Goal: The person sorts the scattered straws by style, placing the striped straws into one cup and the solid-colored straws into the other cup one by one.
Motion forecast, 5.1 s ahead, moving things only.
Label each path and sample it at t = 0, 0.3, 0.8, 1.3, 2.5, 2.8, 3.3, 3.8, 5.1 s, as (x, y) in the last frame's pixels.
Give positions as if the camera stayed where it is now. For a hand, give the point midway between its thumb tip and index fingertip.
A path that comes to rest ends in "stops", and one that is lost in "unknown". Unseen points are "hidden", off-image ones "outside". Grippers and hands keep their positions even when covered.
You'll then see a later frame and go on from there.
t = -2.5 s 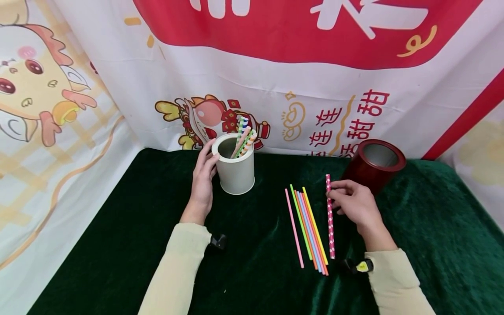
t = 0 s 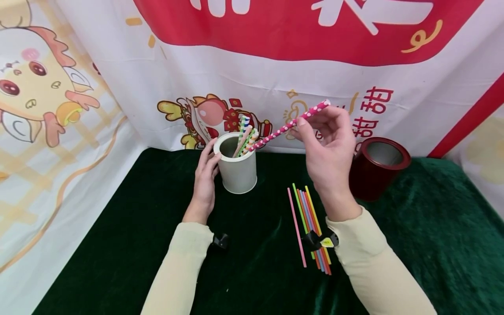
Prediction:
pink polka-dot straw: (288, 126) (272, 130) (257, 140) (248, 145) (246, 146) stops
right hand: (302, 114) (285, 119) (267, 126) (252, 133) (242, 148) (241, 148) (241, 148) (245, 149) (393, 150)

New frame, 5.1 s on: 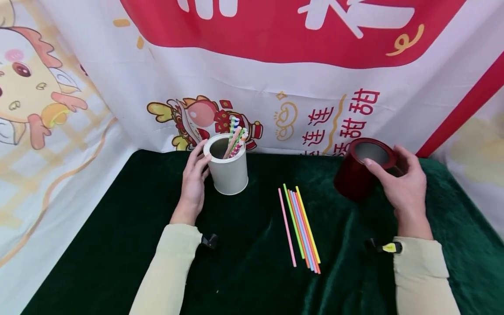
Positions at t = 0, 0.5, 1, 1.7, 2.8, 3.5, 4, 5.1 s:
solid pink straw: (287, 227) (287, 227) (287, 227) (295, 228) (296, 206) (328, 144) (345, 127) (354, 152)
left hand: (204, 146) (207, 148) (280, 201) (283, 202) (290, 172) (304, 118) (318, 104) (342, 131)
right hand: (380, 150) (376, 152) (376, 153) (376, 153) (373, 155) stops

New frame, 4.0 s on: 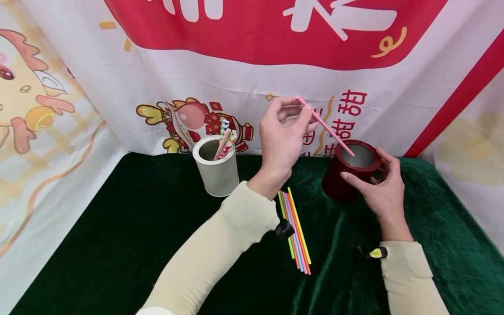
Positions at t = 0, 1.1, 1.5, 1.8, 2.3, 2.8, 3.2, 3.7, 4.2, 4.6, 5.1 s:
solid pink straw: (326, 127) (340, 153) stops
left hand: (303, 105) (329, 132) (335, 141) (334, 144) (336, 147) (336, 147) (334, 147) (306, 162) (277, 180) (276, 184) (276, 186)

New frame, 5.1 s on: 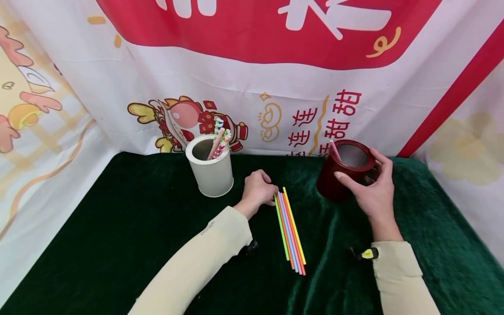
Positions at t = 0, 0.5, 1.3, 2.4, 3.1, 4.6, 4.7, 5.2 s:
solid green straw: (280, 223) (279, 224) (272, 221) (286, 194) (283, 146) (322, 139) (325, 141) (334, 151)
left hand: (270, 186) (271, 189) (273, 184) (273, 154) (257, 124) (301, 122) (303, 123) (314, 130)

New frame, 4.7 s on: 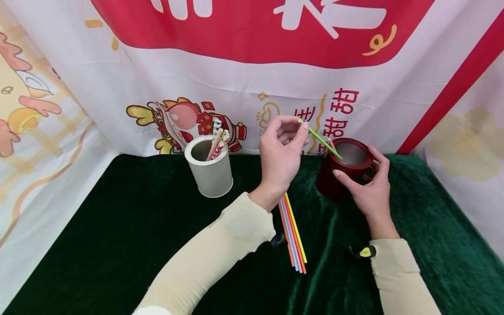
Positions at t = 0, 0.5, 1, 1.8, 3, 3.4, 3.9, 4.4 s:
solid green straw: (322, 140) (332, 150) stops
left hand: (300, 122) (311, 129) (321, 136) (329, 145) (326, 143) (313, 148) (287, 167) (276, 183)

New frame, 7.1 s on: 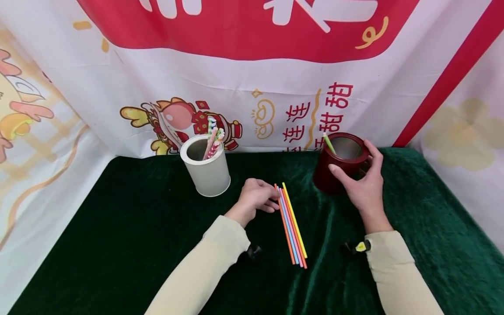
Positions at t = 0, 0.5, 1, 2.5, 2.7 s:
solid orange straw: (284, 224) (288, 222) (289, 205) (294, 152) (296, 143)
left hand: (274, 192) (275, 185) (275, 173) (273, 125) (275, 122)

